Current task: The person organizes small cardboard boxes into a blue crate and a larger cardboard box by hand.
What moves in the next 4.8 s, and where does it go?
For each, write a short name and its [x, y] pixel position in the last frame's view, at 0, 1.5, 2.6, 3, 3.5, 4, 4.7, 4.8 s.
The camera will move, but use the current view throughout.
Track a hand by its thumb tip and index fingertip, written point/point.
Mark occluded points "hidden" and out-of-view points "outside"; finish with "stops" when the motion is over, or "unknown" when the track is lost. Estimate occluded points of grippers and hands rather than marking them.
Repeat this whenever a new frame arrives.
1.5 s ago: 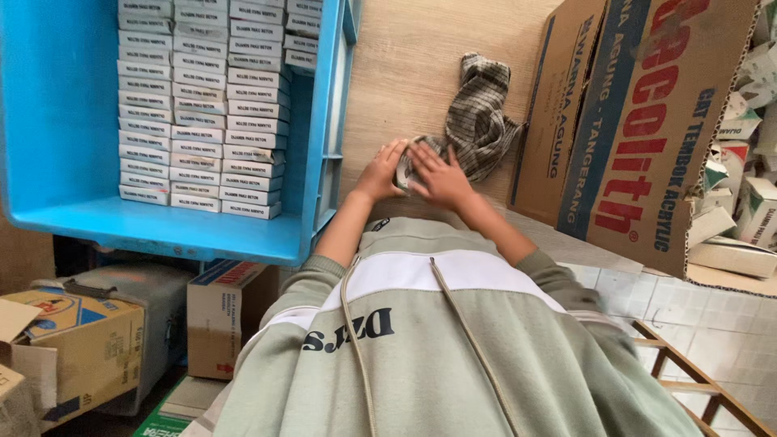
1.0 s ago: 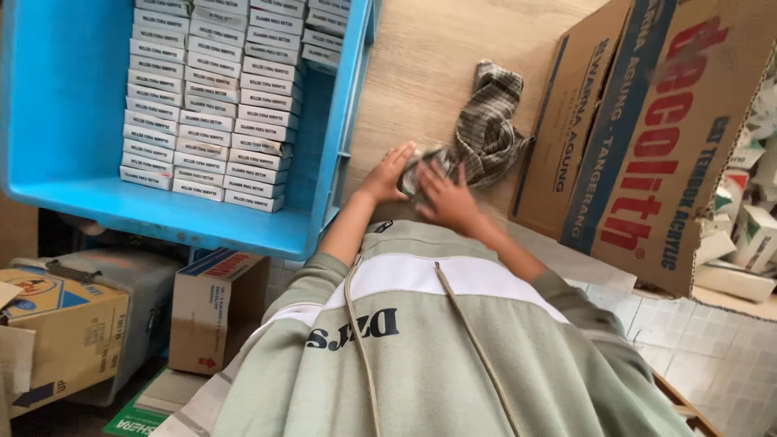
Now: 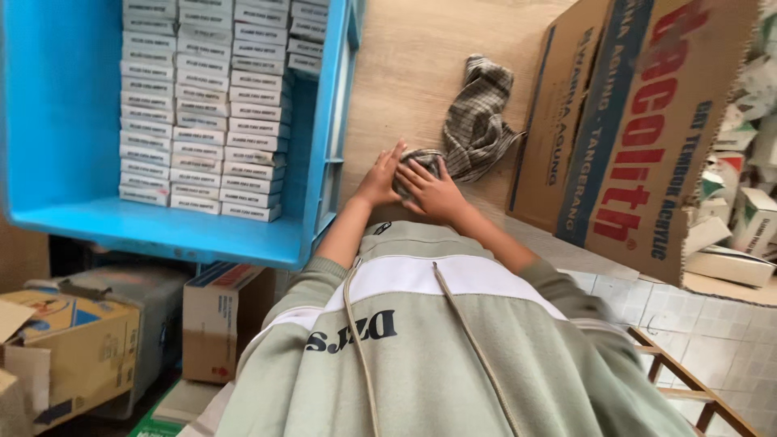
checkered cloth rag: [476, 124] [486, 127] [478, 121] [498, 129] [490, 138] stops
small white box with red corner: [407, 174] [421, 166] [414, 169] [421, 173] [407, 175] [407, 177] [411, 153] [420, 145]
left hand: [413, 207]/[414, 132] [428, 200]/[426, 133] [428, 203]/[430, 135] [425, 212]/[432, 145] [412, 207]/[414, 141] [415, 208]/[414, 142] [424, 188]/[389, 132] [440, 180]/[392, 128]
right hand: [393, 206]/[383, 169] [453, 184]/[446, 164] [411, 181]/[400, 152] [456, 158]/[455, 142] [401, 198]/[397, 156] [403, 200]/[398, 156] [433, 182]/[440, 150] [435, 181]/[452, 140]

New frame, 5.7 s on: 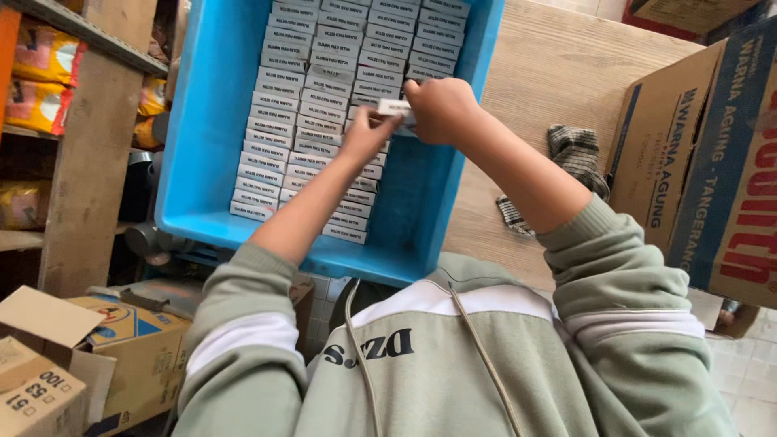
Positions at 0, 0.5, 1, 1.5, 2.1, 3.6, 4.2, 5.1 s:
small white box with red corner: [395, 108] [404, 102] [420, 106] [422, 99] [421, 92] hidden hidden hidden
left hand: [407, 117]/[389, 115] [405, 122]/[404, 94] [421, 96]/[424, 94] [420, 99]/[436, 78] [436, 99]/[455, 68] [525, 108]/[569, 15] outside outside
right hand: [415, 128]/[417, 104] [425, 114]/[425, 112] [407, 150]/[411, 151] [430, 141]/[421, 127] [429, 144]/[414, 118] [575, 177]/[579, 119] outside outside

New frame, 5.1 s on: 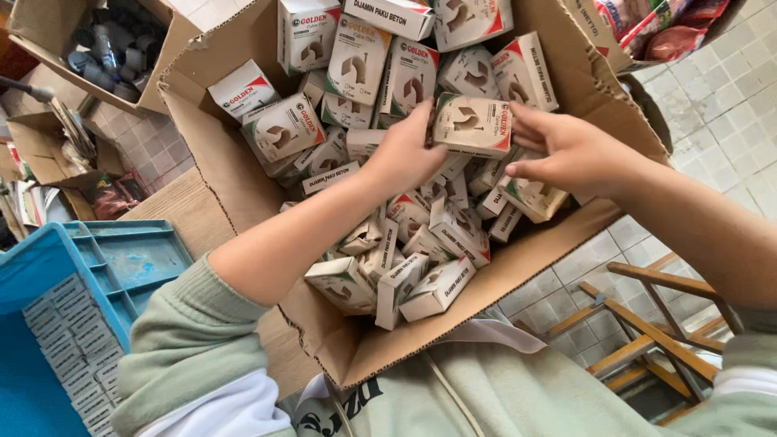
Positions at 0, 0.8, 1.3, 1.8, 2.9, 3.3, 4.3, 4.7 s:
checkered cloth rag: [311, 301] [311, 301] [311, 301] [299, 280] [280, 286] [269, 285] stops
small white box with green and red corners: [472, 125] [340, 203] [171, 375] [274, 342] [257, 343] [254, 344] [262, 350] [261, 352]
left hand: [441, 152]/[429, 106] [416, 282]/[272, 143] [240, 369]/[143, 359] [303, 355]/[264, 318] [293, 356]/[240, 321] [290, 355]/[237, 322] [299, 357]/[242, 321] [297, 357]/[240, 320]
right hand: [505, 177]/[509, 103] [426, 334]/[436, 211] outside/[232, 360] [308, 325]/[285, 318] [292, 379]/[266, 357] [279, 382]/[255, 360] [275, 359]/[252, 335] [277, 359]/[250, 343]

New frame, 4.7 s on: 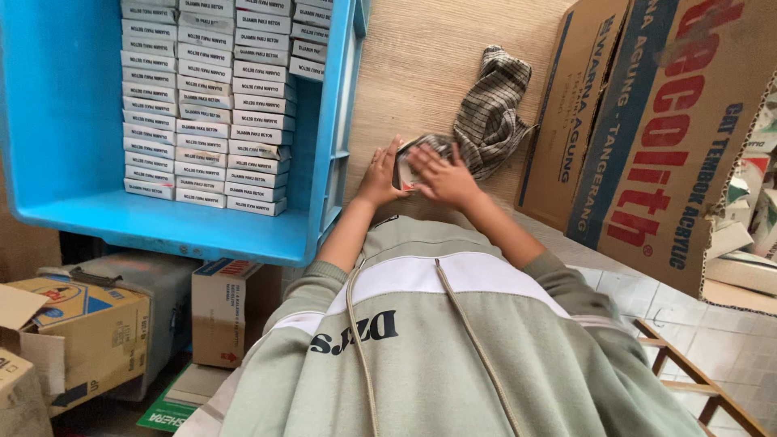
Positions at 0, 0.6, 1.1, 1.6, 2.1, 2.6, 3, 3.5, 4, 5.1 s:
checkered cloth rag: [489, 117] [498, 117] [498, 129] [489, 123] [488, 123] [489, 125] [500, 111] [501, 127] [497, 127] [494, 122]
small white box with green and red corners: [409, 170] [418, 167] [426, 170] [416, 162] [418, 160] [418, 161] [430, 171] [425, 160] [421, 158] [415, 168]
left hand: [417, 201]/[408, 123] [419, 202]/[412, 126] [434, 205]/[430, 132] [435, 201]/[428, 137] [432, 201]/[430, 133] [437, 204]/[432, 136] [426, 203]/[435, 136] [418, 198]/[420, 138] stops
right hand: [402, 188]/[392, 152] [430, 178]/[422, 151] [443, 190]/[433, 172] [414, 220]/[398, 194] [417, 220]/[401, 195] [414, 213]/[404, 182] [448, 171]/[447, 164] [413, 212]/[403, 179] [403, 208]/[401, 169] [406, 191]/[396, 154]

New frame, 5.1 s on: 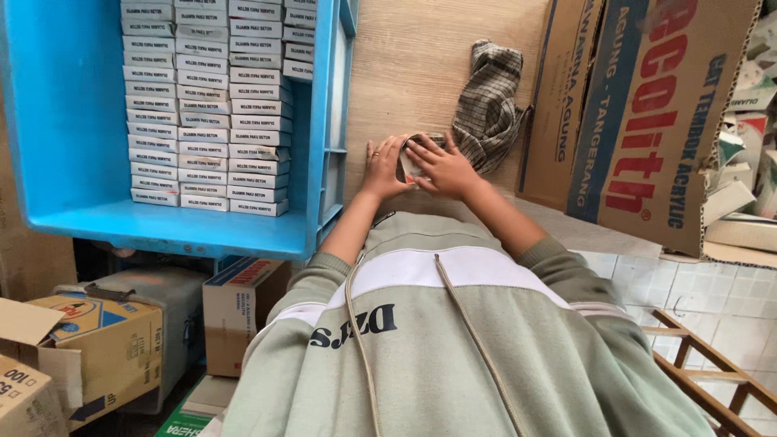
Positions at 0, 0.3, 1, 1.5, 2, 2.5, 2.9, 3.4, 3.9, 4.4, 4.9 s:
small white box with green and red corners: [412, 160] [417, 157] [417, 152] [415, 165] [418, 156] [417, 136] [351, 130] [228, 85] [267, 78] [267, 78] [280, 86]
left hand: [420, 189]/[416, 126] [419, 190]/[416, 128] [420, 186]/[415, 127] [423, 190]/[416, 128] [426, 190]/[415, 131] [445, 168]/[388, 120] [372, 181]/[312, 136] [265, 109]/[173, 48] [289, 102]/[253, 60] [257, 66]/[254, 72] [277, 86]/[280, 85]
right hand: [404, 183]/[392, 147] [430, 195]/[405, 168] [421, 208]/[395, 177] [413, 175]/[413, 133] [414, 182]/[416, 143] [436, 162]/[445, 131] [393, 148]/[391, 106] [256, 87]/[255, 59] [279, 103]/[282, 96] [288, 74]/[311, 82] [313, 107]/[315, 105]

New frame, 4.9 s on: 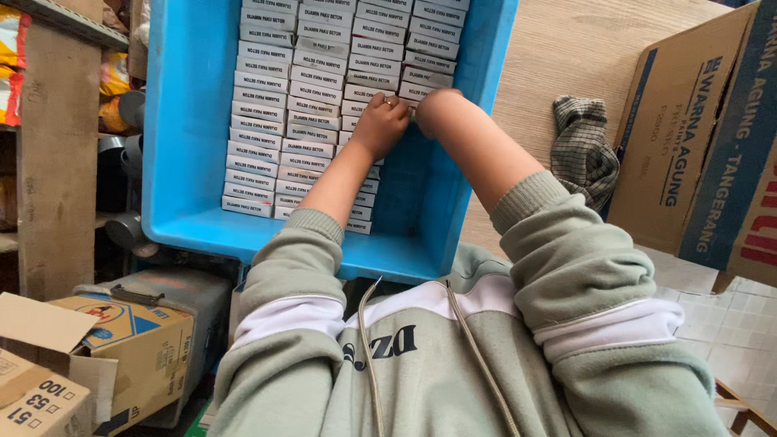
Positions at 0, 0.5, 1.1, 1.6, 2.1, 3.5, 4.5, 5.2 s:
small white box with green and red corners: [412, 110] [419, 106] [412, 102] [435, 107] stops
small white box with red corner: hidden hidden hidden hidden hidden outside [558, 196] [512, 192]
left hand: [416, 111]/[421, 112] [418, 97]/[423, 97] [414, 105]/[424, 99] [436, 89]/[446, 51] outside outside [549, 233]/[548, 166] [510, 226]/[508, 168]
right hand: [434, 132]/[433, 130] [429, 149]/[416, 142] [418, 138]/[418, 138] [539, 133]/[514, 104] outside outside [572, 229]/[578, 169] [523, 218]/[520, 206]

